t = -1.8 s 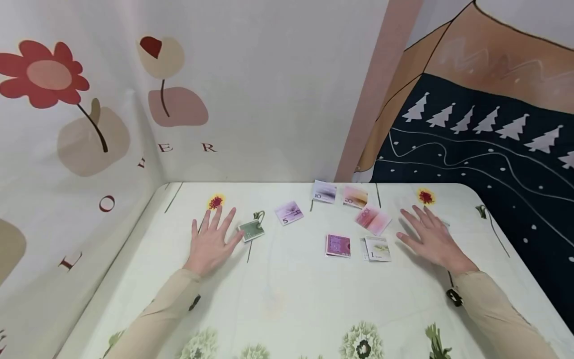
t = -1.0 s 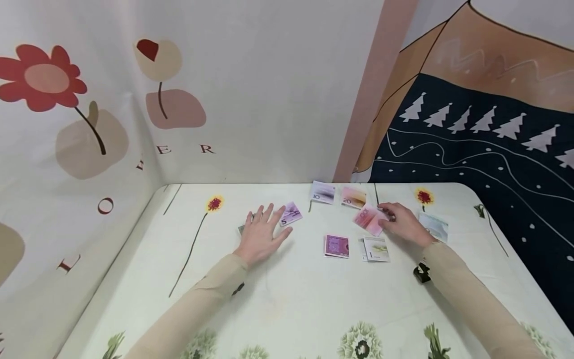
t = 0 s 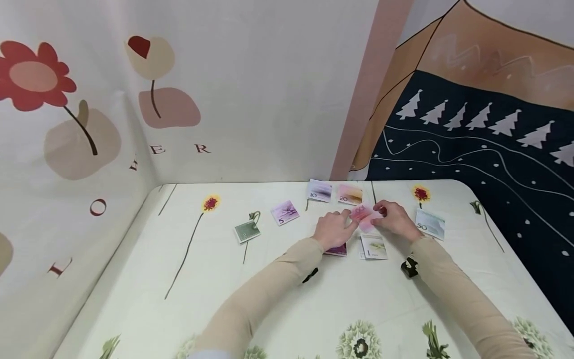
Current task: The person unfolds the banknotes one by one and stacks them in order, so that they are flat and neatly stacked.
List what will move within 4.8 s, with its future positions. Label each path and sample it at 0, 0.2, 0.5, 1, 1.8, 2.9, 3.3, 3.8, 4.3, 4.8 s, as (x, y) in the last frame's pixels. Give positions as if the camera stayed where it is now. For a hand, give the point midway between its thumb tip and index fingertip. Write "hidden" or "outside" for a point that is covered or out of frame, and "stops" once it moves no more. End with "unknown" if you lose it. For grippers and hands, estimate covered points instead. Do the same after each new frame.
pink 100 banknote: (365, 218) (366, 219) (365, 219) (365, 217) (356, 212) (327, 230) (325, 224) (327, 228) (333, 219) (331, 218)
left hand: (346, 216) (350, 216) (348, 217) (349, 212) (340, 207) (313, 217) (308, 220) (319, 225) (322, 225) (321, 219)
right hand: (366, 215) (365, 216) (364, 217) (364, 217) (358, 207) (328, 217) (329, 218) (326, 220) (329, 219) (323, 225)

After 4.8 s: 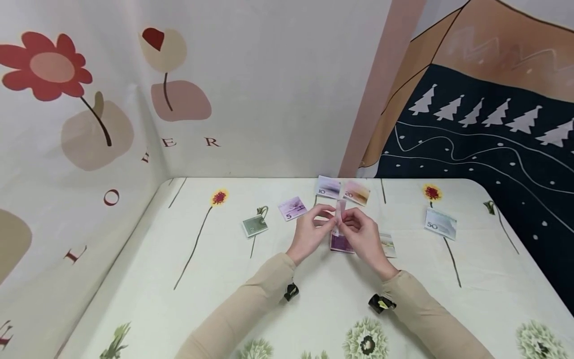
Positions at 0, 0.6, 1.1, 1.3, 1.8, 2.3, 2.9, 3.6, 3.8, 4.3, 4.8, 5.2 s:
pink 100 banknote: (340, 214) (326, 219) (321, 217) (321, 214) (318, 215) (308, 220) (298, 234) (290, 245) (286, 248) (282, 251) stops
left hand: (329, 215) (312, 214) (295, 210) (284, 208) (281, 210) (274, 216) (263, 231) (256, 243) (253, 245) (249, 249) stops
right hand: (331, 221) (327, 224) (338, 220) (347, 215) (345, 213) (335, 219) (323, 229) (314, 242) (310, 245) (305, 249) stops

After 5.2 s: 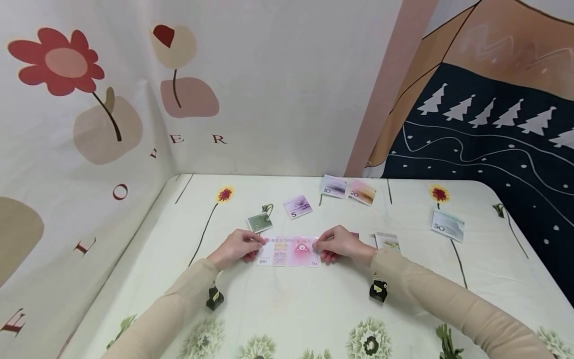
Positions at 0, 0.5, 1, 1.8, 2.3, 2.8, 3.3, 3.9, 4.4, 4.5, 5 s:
left hand: (256, 247) (262, 248) (278, 244) (301, 237) (318, 233) (343, 236) (373, 229) (412, 233) (430, 226) (430, 225) (428, 229)
right hand: (308, 249) (312, 249) (326, 240) (368, 227) (407, 229) (458, 225) (458, 228) (453, 229) (452, 229) stops

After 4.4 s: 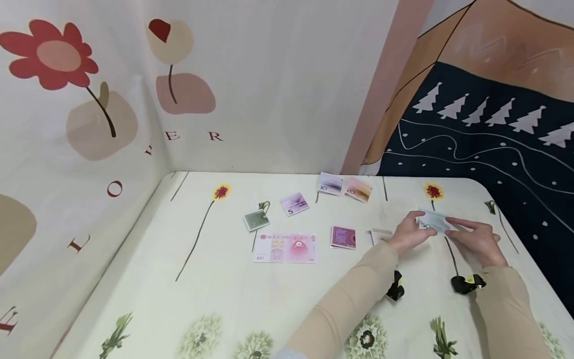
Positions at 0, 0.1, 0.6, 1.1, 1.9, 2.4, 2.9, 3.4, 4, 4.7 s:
pale green 50 banknote: (433, 222) (434, 222) (433, 224) (427, 230) (402, 227) (392, 226) (377, 220) (362, 218) (353, 218) (338, 223)
left hand: (424, 222) (424, 222) (423, 226) (413, 231) (391, 229) (385, 228) (364, 223) (336, 218) (318, 214) (303, 217)
right hand: (445, 226) (445, 227) (442, 228) (431, 231) (397, 222) (385, 218) (381, 212) (379, 214) (373, 216) (358, 220)

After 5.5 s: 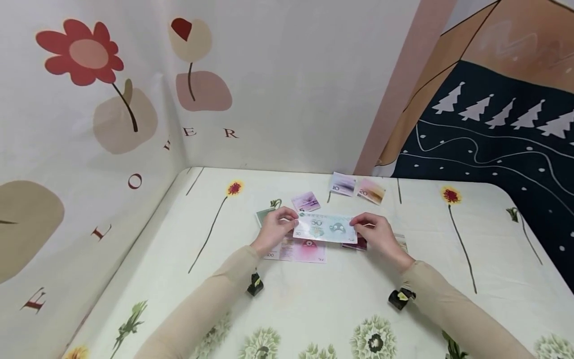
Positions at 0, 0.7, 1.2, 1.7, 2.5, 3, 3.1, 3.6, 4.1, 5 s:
pale green 50 banknote: (326, 227) (299, 238) (295, 244) (292, 244) (294, 245) (297, 244) (298, 244) (299, 244) (307, 245) (307, 245)
left hand: (289, 222) (267, 231) (261, 240) (261, 241) (262, 241) (262, 242) (262, 242) (259, 237) (262, 231) (297, 221)
right hand: (346, 225) (323, 235) (316, 243) (315, 244) (312, 247) (312, 247) (312, 247) (314, 248) (320, 241) (353, 213)

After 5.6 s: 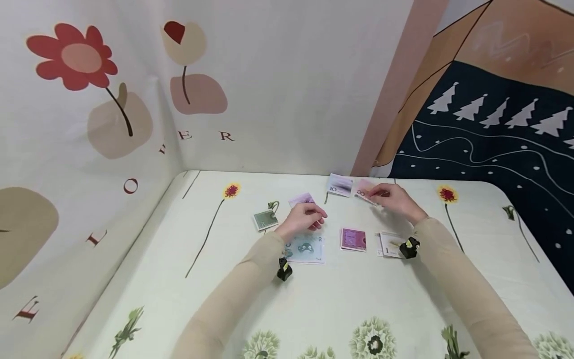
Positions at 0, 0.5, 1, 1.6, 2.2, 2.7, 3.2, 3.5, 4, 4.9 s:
orange 20 banknote: (366, 192) (366, 192) (366, 192) (365, 197) (364, 205) (360, 207) (348, 204) (343, 205) (340, 212) (340, 215)
left hand: (317, 217) (327, 217) (335, 209) (346, 200) (348, 201) (344, 205) (336, 203) (332, 203) (332, 209) (325, 213)
right hand: (363, 196) (368, 194) (368, 195) (365, 198) (363, 206) (358, 208) (345, 206) (339, 205) (335, 208) (343, 207)

